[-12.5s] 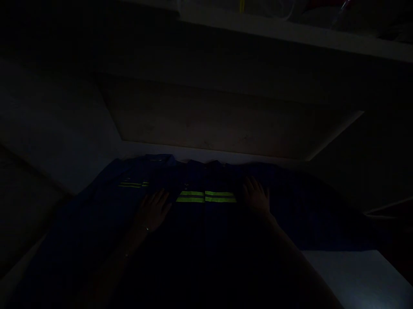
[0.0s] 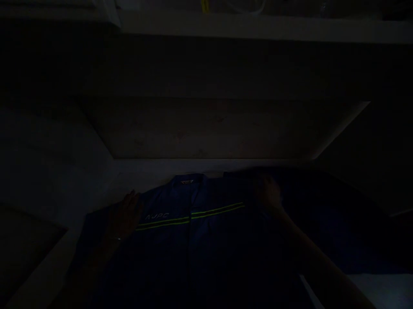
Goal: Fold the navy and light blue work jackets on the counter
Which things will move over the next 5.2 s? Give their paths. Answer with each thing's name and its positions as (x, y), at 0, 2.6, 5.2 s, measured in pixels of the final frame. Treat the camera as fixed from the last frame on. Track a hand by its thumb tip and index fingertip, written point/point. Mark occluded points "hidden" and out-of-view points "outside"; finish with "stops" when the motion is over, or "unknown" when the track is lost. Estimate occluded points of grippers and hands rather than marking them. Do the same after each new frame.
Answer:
light blue work jacket with thin stripes: (190, 253) (203, 272) (180, 262)
left hand: (139, 212)/(145, 203) (158, 226)/(156, 215) (81, 240)/(86, 221)
right hand: (255, 183)/(255, 176) (255, 177)/(257, 172) (229, 182)/(231, 169)

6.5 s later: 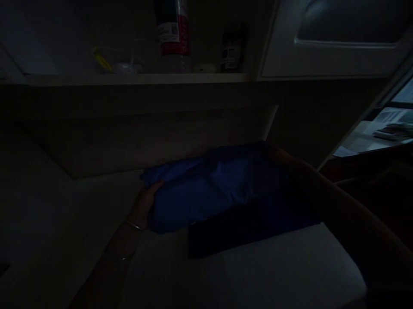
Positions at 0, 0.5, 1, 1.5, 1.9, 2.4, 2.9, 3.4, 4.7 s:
light blue work jacket with thin stripes: (213, 185) (241, 213) (237, 210) (240, 216) (247, 208) stops
left hand: (165, 181)/(163, 178) (201, 191)/(190, 180) (197, 180)/(195, 180) (207, 185)/(204, 179) (215, 206)/(214, 192) (192, 241)/(191, 228) (106, 240)/(108, 241) (107, 239)/(111, 239) (111, 241)/(115, 240)
right hand: (252, 149)/(252, 144) (277, 171)/(275, 167) unknown

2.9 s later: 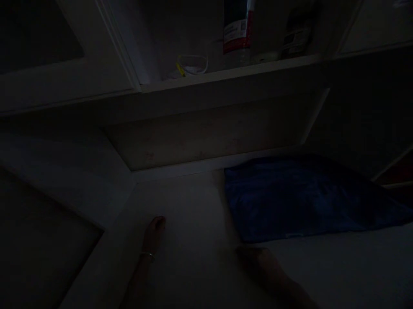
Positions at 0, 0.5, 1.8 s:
right hand: (243, 258)/(240, 264) (239, 248)/(233, 247) (240, 250)/(232, 245)

